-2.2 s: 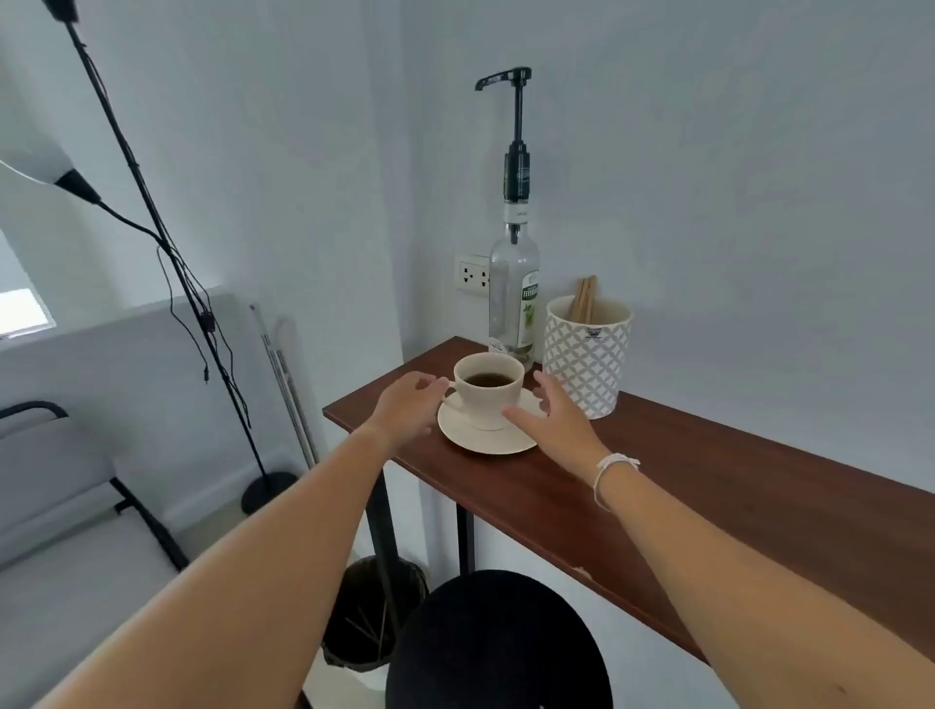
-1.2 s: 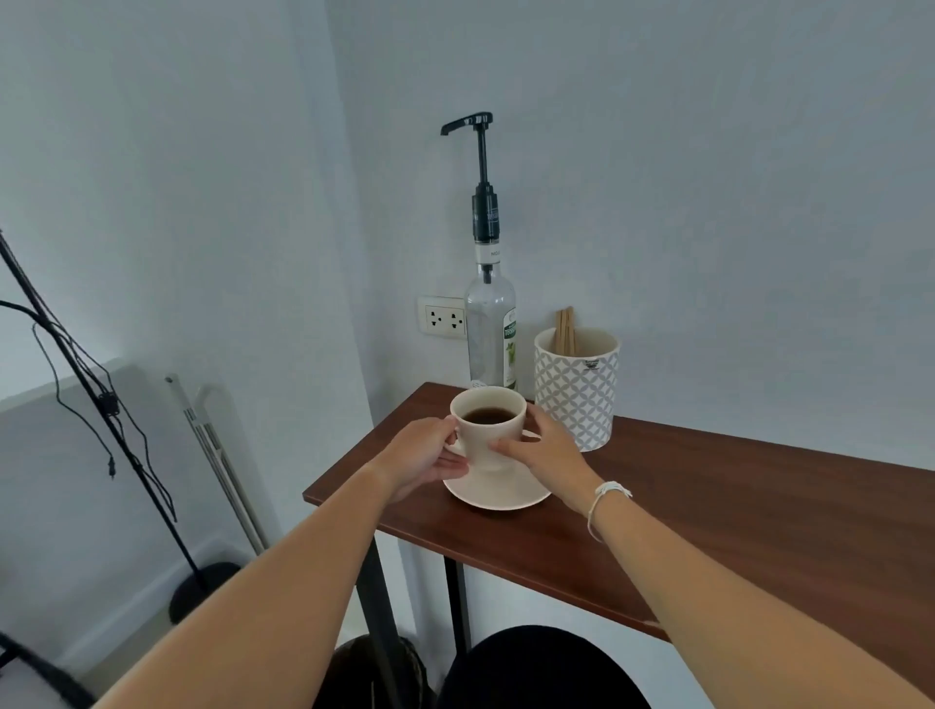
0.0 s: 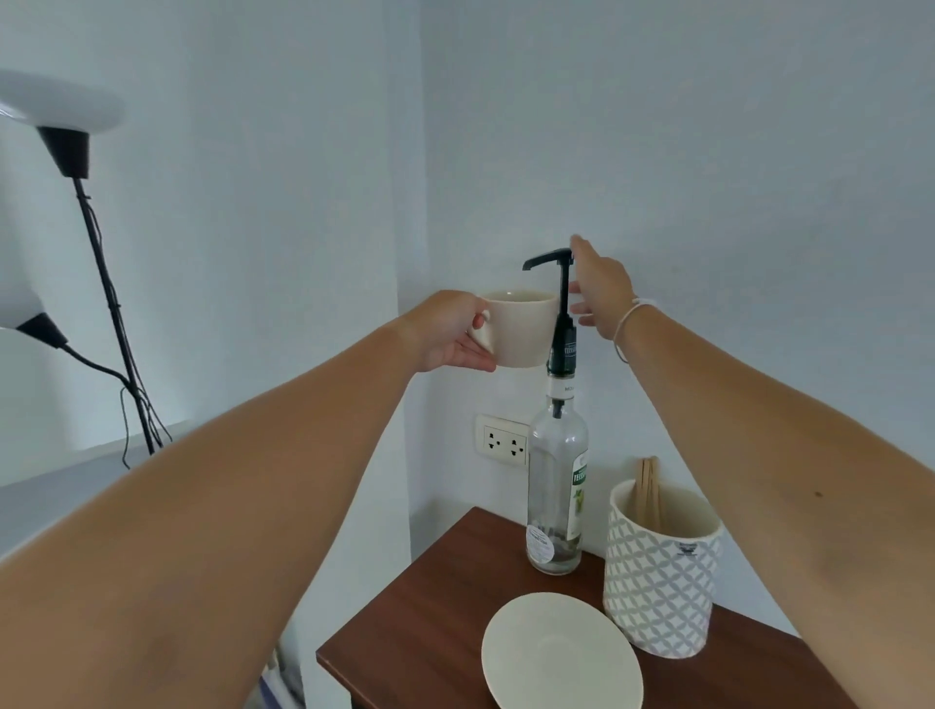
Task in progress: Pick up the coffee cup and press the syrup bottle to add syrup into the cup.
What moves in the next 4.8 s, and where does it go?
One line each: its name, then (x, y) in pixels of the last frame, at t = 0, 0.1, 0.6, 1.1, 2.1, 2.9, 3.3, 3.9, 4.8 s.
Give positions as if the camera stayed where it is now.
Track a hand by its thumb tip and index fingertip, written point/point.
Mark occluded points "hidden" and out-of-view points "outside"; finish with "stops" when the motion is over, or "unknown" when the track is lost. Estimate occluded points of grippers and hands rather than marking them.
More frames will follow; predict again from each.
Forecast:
black syrup pump head: (552, 257) (552, 257) (543, 258) (545, 260) (543, 267) (543, 274) (544, 277) (542, 282) (544, 271)
right hand: (570, 238)/(566, 273) (561, 241)/(557, 277) (547, 240)/(545, 277) (551, 251)/(552, 277) (553, 256)/(558, 279) (552, 259)/(558, 283) (551, 264)/(556, 286) (551, 270)/(556, 290) (554, 256)/(557, 272)

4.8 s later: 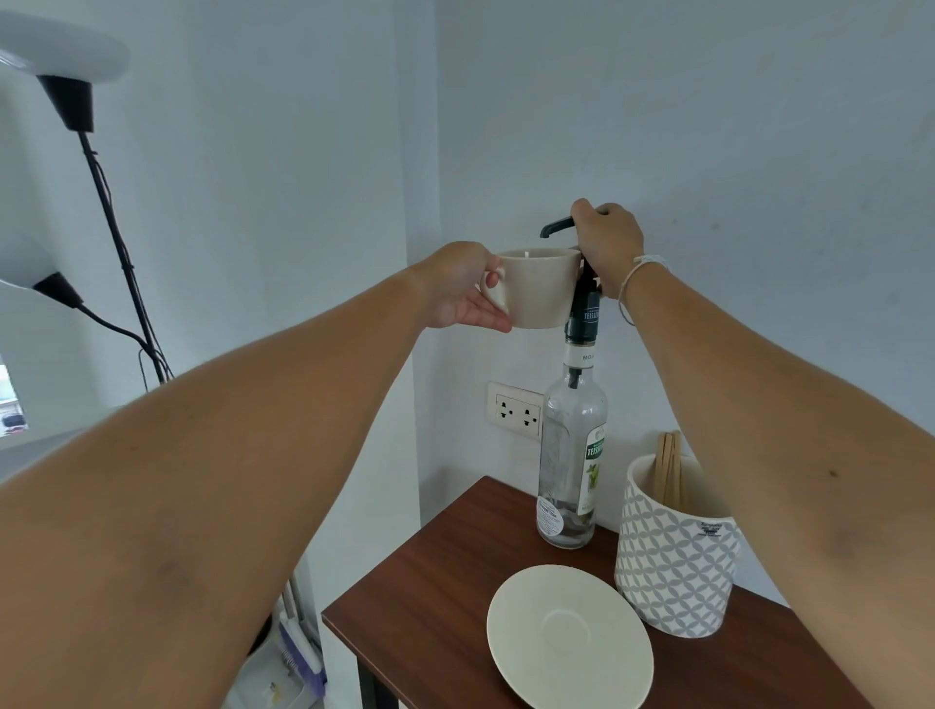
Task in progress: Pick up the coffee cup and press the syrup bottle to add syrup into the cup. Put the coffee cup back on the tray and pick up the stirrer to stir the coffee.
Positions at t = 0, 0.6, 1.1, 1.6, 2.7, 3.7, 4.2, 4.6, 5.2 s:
cream coffee cup: (539, 288) (538, 292) (536, 296) (535, 304) (542, 374) (561, 569) (571, 603) stops
black syrup pump head: (565, 224) (565, 231) (563, 242) (562, 247) (579, 211) stops
left hand: (499, 275)/(498, 282) (499, 279)/(500, 286) (498, 280)/(499, 289) (497, 289)/(498, 296) (497, 352)/(495, 373) (516, 549)/(514, 590) (523, 581)/(519, 618) stops
right hand: (577, 208)/(580, 227) (578, 214)/(582, 232) (578, 225)/(586, 243) (576, 229)/(584, 249) (589, 357)/(587, 347) (589, 618)/(594, 561) (601, 637)/(606, 597) (620, 614)/(619, 582) (688, 450)/(692, 465)

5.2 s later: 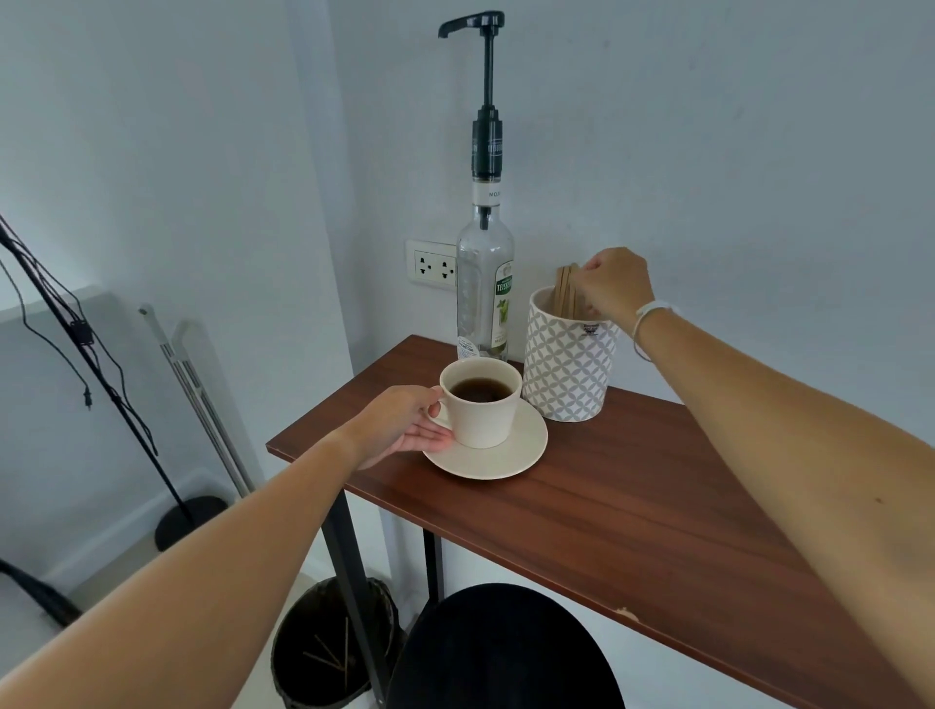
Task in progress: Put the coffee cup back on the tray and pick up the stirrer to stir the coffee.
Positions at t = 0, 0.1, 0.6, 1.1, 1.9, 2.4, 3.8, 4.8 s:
wooden stirrer: hidden hidden (572, 271) (525, 200) (463, 348) (467, 339) (476, 336) (498, 342)
right hand: (579, 274)/(581, 286) (563, 289)/(584, 296) (580, 278)/(581, 299) (532, 171)/(538, 161) (464, 317)/(465, 323) (471, 306)/(465, 314) (478, 297)/(470, 312) (502, 307)/(496, 322)

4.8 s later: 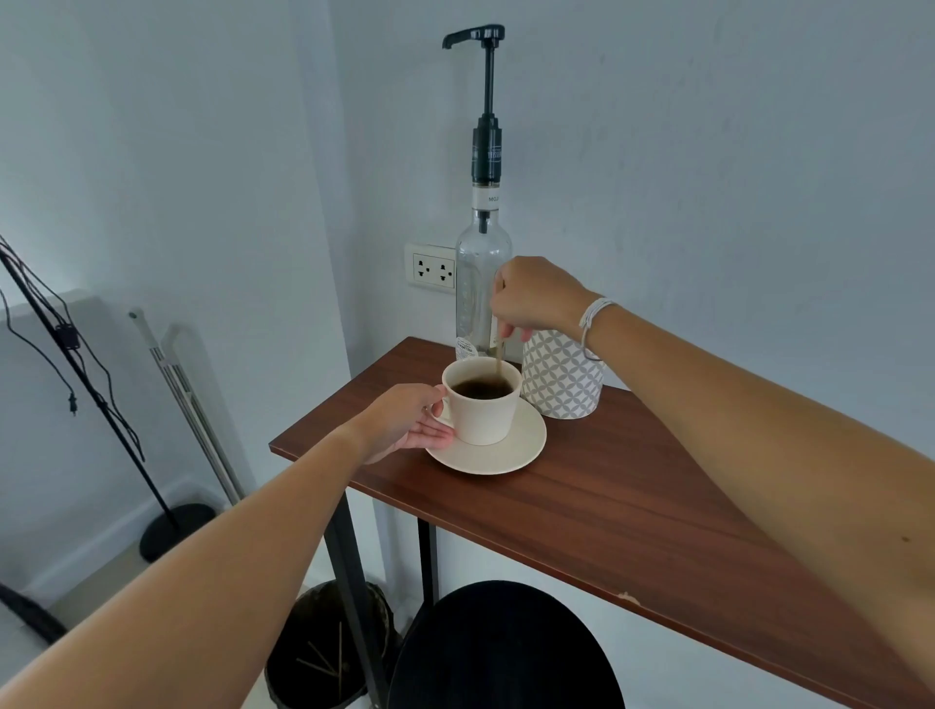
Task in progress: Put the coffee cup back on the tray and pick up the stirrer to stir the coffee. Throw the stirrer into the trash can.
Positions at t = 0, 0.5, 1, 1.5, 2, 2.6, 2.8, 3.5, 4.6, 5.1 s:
wooden stirrer: (500, 341) (505, 344) (529, 399) (531, 404) (517, 411) (306, 394) (259, 391) (213, 455) (294, 531) hidden
left hand: (446, 394)/(442, 418) (449, 395)/(443, 418) (446, 390)/(442, 418) (444, 392)/(442, 416) (393, 379)/(395, 396) (211, 377)/(238, 379) (201, 367)/(226, 370) (247, 338)/(269, 322) (291, 337)/(334, 340) (294, 340)/(334, 340)
right hand: (504, 307)/(498, 321) (520, 310)/(512, 326) (562, 402)/(540, 395) (578, 423)/(559, 405) (550, 428)/(540, 415) (352, 406)/(334, 398) (296, 404)/(280, 397) (231, 466)/(216, 456) (303, 529)/(297, 533) (297, 529)/(301, 529)

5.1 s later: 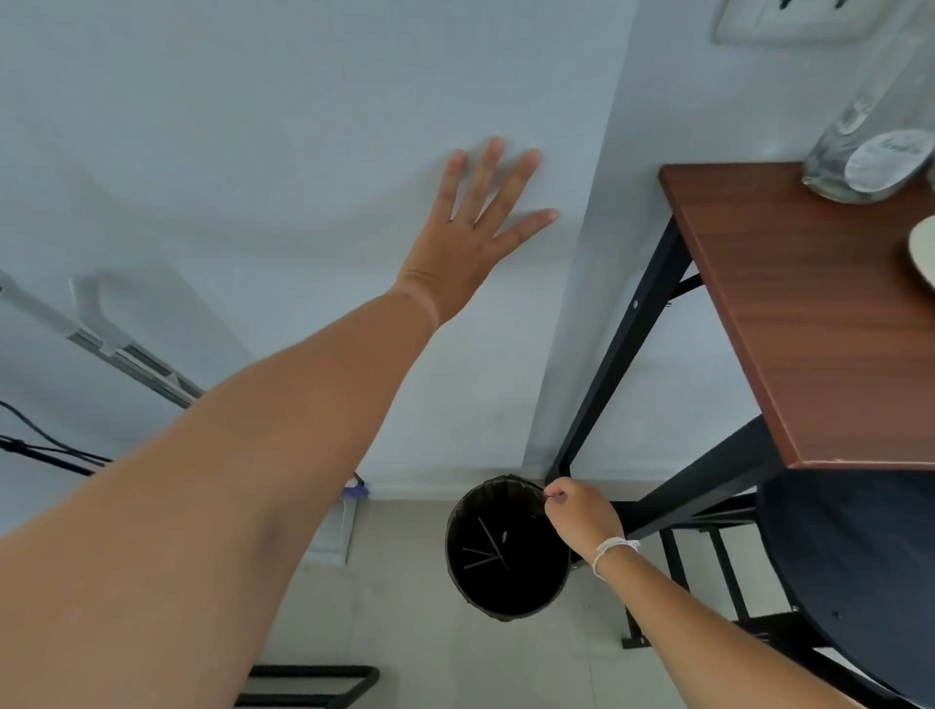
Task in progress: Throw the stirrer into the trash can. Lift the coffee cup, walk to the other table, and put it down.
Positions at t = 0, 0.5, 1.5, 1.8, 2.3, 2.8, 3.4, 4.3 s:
cream saucer: (923, 251) (923, 251) (923, 251) (923, 251) (929, 290) (933, 294) outside hidden
left hand: (459, 235)/(557, 210) (493, 272)/(549, 192) outside/(870, 258) outside outside/(920, 326) outside outside unknown
right hand: (556, 495)/(541, 489) (577, 420)/(552, 401) outside outside outside outside outside unknown

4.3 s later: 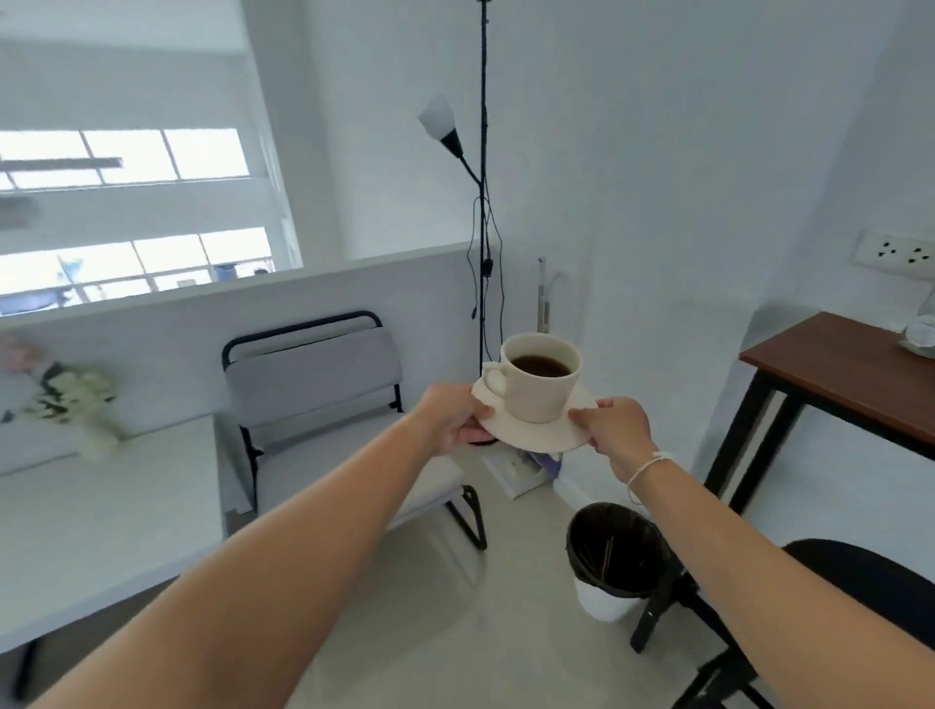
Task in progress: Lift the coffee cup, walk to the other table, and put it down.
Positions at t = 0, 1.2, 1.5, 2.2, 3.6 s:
cream coffee cup: (538, 377) (58, 401) (35, 410) (18, 445) (97, 526)
cream saucer: (535, 414) (74, 433) (51, 437) (24, 466) (102, 537)
left hand: (488, 418)/(492, 400) (9, 452)/(20, 432) outside/(3, 433) outside (69, 553)/(78, 539)
right hand: (571, 415)/(584, 421) (110, 421)/(122, 415) (89, 422)/(99, 414) (62, 460)/(72, 452) (131, 532)/(136, 522)

